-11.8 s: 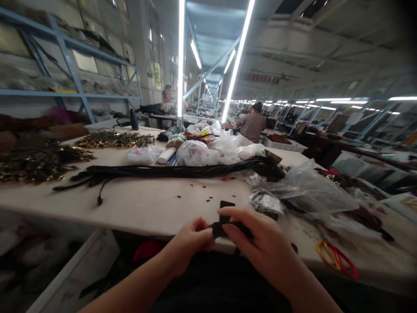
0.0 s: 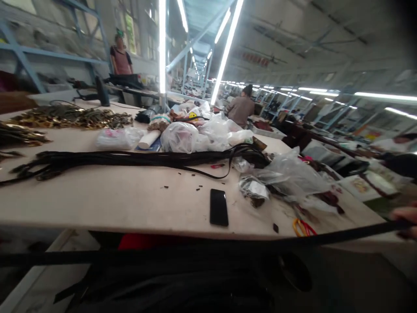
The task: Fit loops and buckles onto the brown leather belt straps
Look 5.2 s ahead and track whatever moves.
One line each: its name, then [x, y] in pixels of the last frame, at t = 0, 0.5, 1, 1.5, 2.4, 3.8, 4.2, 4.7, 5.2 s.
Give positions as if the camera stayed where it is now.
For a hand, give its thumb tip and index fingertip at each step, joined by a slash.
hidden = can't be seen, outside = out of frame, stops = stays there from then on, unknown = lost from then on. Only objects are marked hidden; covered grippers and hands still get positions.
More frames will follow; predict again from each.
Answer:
dark leather strap with buckle: [216, 199] [211, 216] [208, 206] [204, 207] [206, 213] [207, 208] [160, 236] [161, 220] [197, 217]
small metal loop: hidden hidden hidden [241, 196] [217, 201] hidden hidden hidden hidden

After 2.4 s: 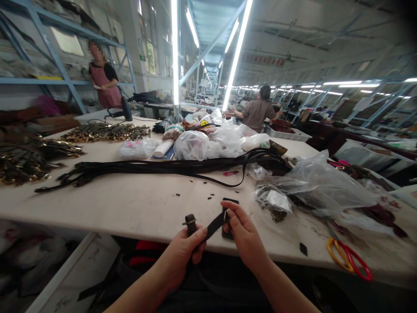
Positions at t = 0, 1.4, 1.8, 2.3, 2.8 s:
dark leather strap with buckle: [212, 228] [213, 223] [154, 257] [166, 232] [203, 231]
left hand: [207, 227]/[201, 237] [213, 228]/[216, 228] unknown
right hand: [229, 212]/[222, 206] [223, 218]/[213, 218] [239, 260]/[232, 268] [222, 240]/[217, 237] [224, 244]/[223, 234]

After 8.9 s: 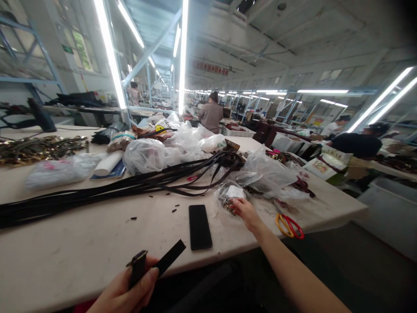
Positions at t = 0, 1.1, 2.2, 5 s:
dark leather strap with buckle: [168, 259] [163, 252] [154, 276] outside
small metal loop: [231, 203] [157, 261] hidden hidden
left hand: [160, 268]/[160, 269] [153, 269]/[149, 281] [150, 272]/[162, 250] unknown
right hand: [232, 200]/[231, 203] [172, 256]/[169, 232] [152, 280]/[162, 290] unknown

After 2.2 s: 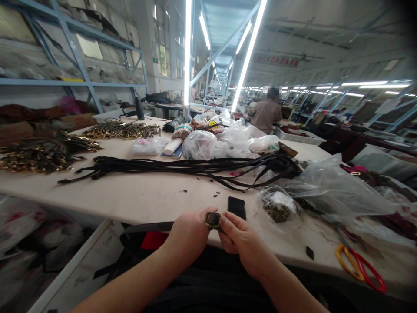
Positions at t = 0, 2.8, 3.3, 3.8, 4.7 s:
dark leather strap with buckle: [213, 221] outside hidden hidden hidden
left hand: [208, 219]/[215, 210] outside [124, 184]/[125, 185] [158, 181]/[159, 182] [137, 176]/[141, 174]

